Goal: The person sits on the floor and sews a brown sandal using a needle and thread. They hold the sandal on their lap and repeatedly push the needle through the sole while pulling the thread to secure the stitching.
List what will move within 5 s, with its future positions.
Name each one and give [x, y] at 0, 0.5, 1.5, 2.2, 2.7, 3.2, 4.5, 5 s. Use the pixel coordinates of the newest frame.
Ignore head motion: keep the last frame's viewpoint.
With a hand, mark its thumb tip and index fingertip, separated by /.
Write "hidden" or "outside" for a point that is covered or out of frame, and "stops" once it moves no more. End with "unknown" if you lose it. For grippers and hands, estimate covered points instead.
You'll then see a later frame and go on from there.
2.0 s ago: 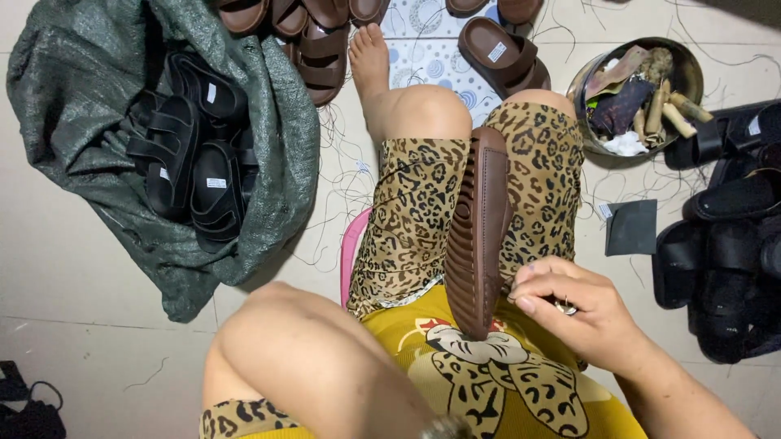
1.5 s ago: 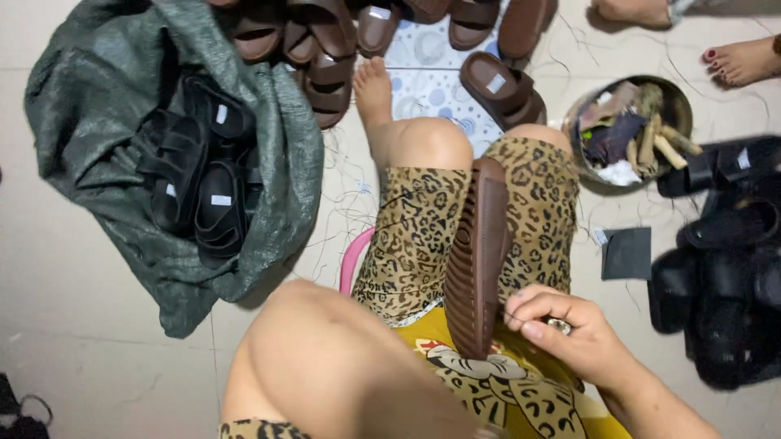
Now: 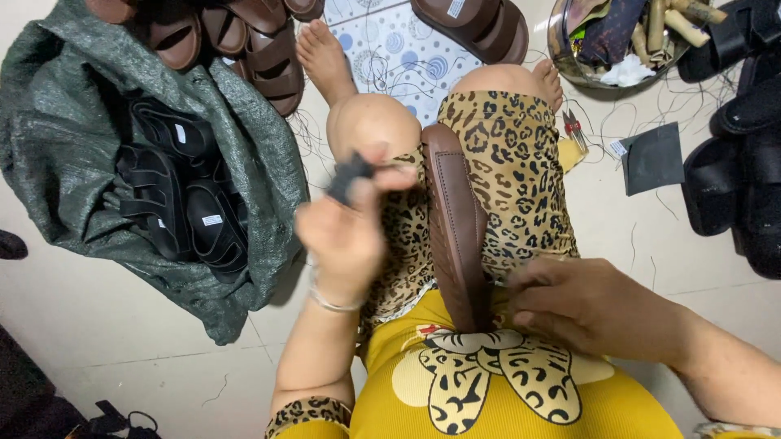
sewing awl needle with handle: [527, 293] [626, 186] [466, 269] [568, 253] [537, 294] hidden [629, 183] [497, 267]
left hand: [376, 188]/[383, 171] [281, 190]/[265, 194] [452, 293]/[432, 243] [400, 265]/[398, 251] [421, 271]/[428, 250] [435, 278]/[426, 290] [331, 293]/[350, 299] [458, 304]/[433, 216]
right hand: [518, 320]/[519, 323] [604, 200]/[602, 153] [466, 276]/[458, 259] [557, 285]/[528, 255] [501, 300]/[490, 301] [508, 262]/[509, 259] [590, 196]/[591, 165] [524, 289]/[481, 266]

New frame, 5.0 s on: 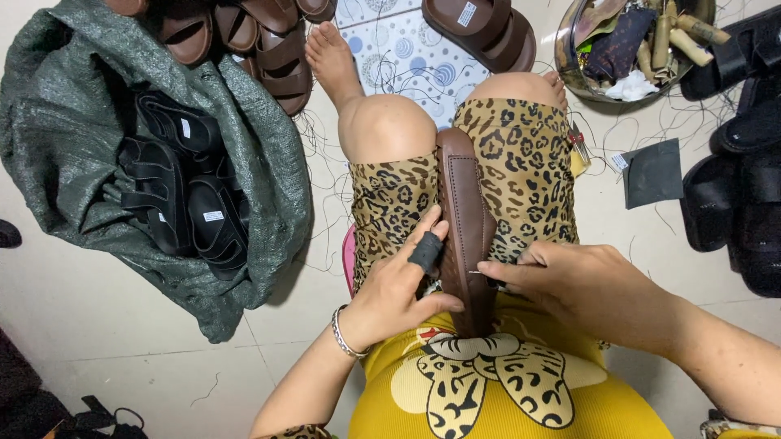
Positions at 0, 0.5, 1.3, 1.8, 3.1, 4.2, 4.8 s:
sewing awl needle with handle: [503, 271] [472, 266] [546, 242] [624, 265] [543, 319] [539, 248] [538, 248]
left hand: [464, 306]/[443, 218] [469, 296]/[435, 223] [401, 270]/[409, 249] [336, 243]/[334, 225] [453, 278]/[426, 289] [469, 334]/[453, 324] [451, 323]/[416, 336]
right hand: [529, 294]/[487, 269] [472, 269]/[479, 262] [568, 280]/[525, 246] [568, 282]/[554, 267] [510, 329]/[519, 328] [518, 255]/[502, 219] [575, 215]/[574, 227]

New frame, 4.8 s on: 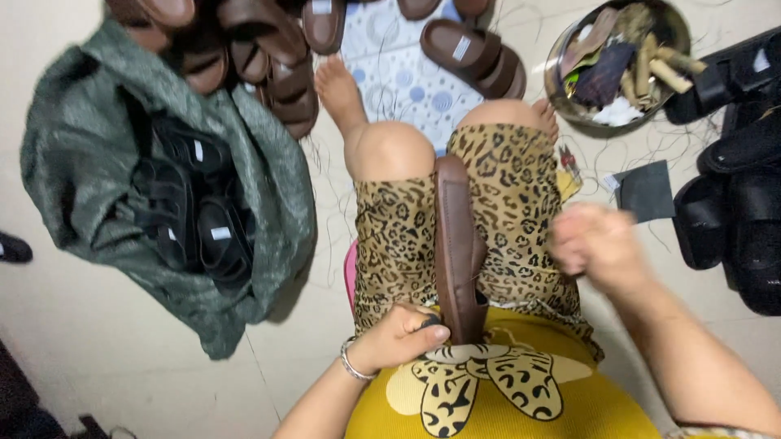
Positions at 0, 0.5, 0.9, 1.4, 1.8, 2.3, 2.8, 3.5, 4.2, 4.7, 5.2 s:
brown sandal: [459, 248] [459, 248] [465, 236] [463, 233] [463, 234] [464, 234] [463, 229] [463, 232] stops
sewing awl needle with handle: [529, 259] [529, 259] [494, 265] [477, 259] [483, 265] [507, 268] [477, 263] [486, 258] [576, 304] [541, 311] [529, 290]
left hand: [447, 329]/[414, 342] [390, 254]/[374, 221] [461, 299]/[443, 212] [460, 288]/[431, 220] [442, 273]/[443, 261] [428, 261]/[423, 234] [467, 295]/[434, 209] [429, 272]/[431, 261] [387, 250]/[383, 230] [397, 263]/[396, 242] [301, 240]/[304, 233]
right hand: [564, 229]/[563, 240] [544, 261]/[514, 240] [531, 289]/[488, 263] [474, 265]/[469, 252] [488, 281]/[474, 247] [527, 277]/[498, 255] [504, 271]/[502, 268] [483, 270]/[473, 247] [540, 317]/[543, 331] [525, 321]/[521, 333] [722, 154]/[724, 152]

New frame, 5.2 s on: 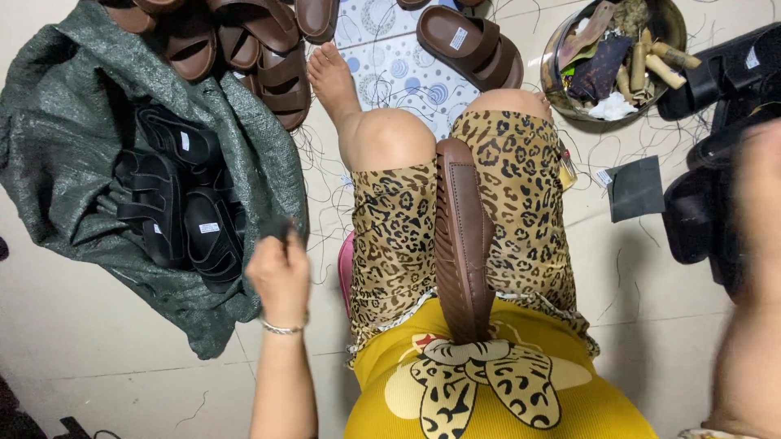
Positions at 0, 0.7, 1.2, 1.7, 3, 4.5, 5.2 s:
sewing awl needle with handle: [530, 290] [512, 262] [617, 189] [492, 258] [485, 252] [577, 266] [534, 260]
left hand: [297, 243]/[300, 236] [453, 293]/[409, 298] [328, 245]/[334, 262] [462, 296]/[440, 204] [445, 288]/[436, 284] [411, 253]/[413, 235] [419, 257]/[421, 239]
right hand: [712, 154]/[714, 151] [515, 285]/[505, 295] [594, 204]/[592, 162] [526, 275]/[487, 253] [482, 263]/[473, 235] [533, 280]/[520, 276] [510, 310]/[502, 308]

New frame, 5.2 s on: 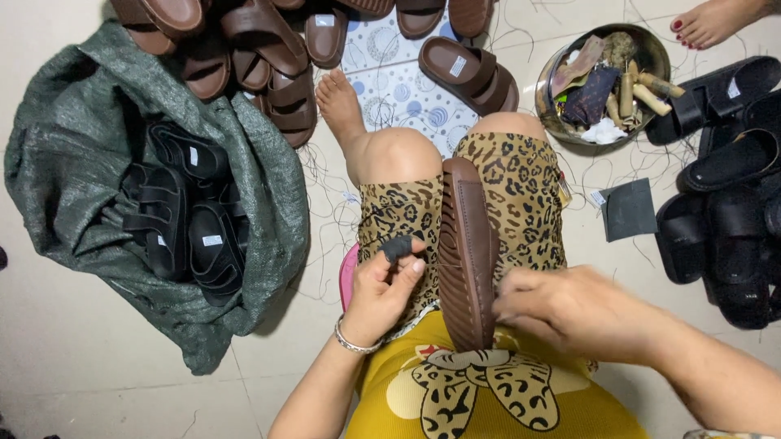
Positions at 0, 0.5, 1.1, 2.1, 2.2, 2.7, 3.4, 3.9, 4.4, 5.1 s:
brown sandal: [467, 251] [467, 251] [467, 251] [467, 251] [468, 253] [474, 230] [501, 255] [479, 263] [478, 257] [470, 245]
sewing awl needle with handle: [529, 265] [506, 263] [535, 260] [545, 251] [512, 256] [530, 257] [554, 273] [629, 260] [506, 284] [475, 265]
left hand: [419, 262]/[421, 245] [408, 256]/[416, 247] [450, 304]/[430, 318] [428, 313]/[426, 265] [482, 340]/[450, 259] [490, 343]/[449, 248] [525, 368]/[477, 271] [365, 303]/[370, 296] [470, 312]/[461, 221] [469, 300]/[443, 209]
right hand: [506, 314]/[498, 312] [503, 237]/[498, 249] [515, 270]/[500, 228] [527, 237]/[513, 213] [489, 256]/[477, 229] [498, 253]/[499, 230] [526, 269]/[522, 249] [593, 258]/[624, 206] [524, 304]/[498, 278] [483, 279]/[489, 268]

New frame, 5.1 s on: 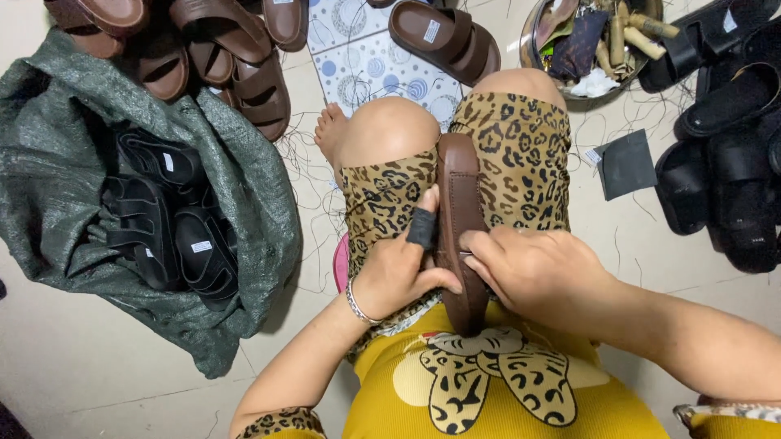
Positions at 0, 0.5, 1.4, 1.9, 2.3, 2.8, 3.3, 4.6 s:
brown sandal: [461, 232] [467, 235] [465, 236] [474, 236] [480, 230] [488, 228] stops
sewing awl needle with handle: [467, 254] [486, 262] [470, 241] [470, 236] [479, 235] [489, 238] [565, 240] [518, 231]
left hand: [464, 291]/[428, 198] [447, 265]/[455, 255] [427, 271]/[404, 241] [444, 292]/[445, 291] [444, 255]/[446, 233] [452, 254]/[452, 225] [435, 239]/[432, 212] [498, 283]/[465, 255]
right hand: [477, 268]/[482, 255] [495, 270]/[478, 233] [491, 254]/[454, 224] [486, 249]/[457, 220] [487, 244]/[469, 212] [494, 247]/[487, 217] [561, 250]/[530, 213] [486, 224]/[489, 240]

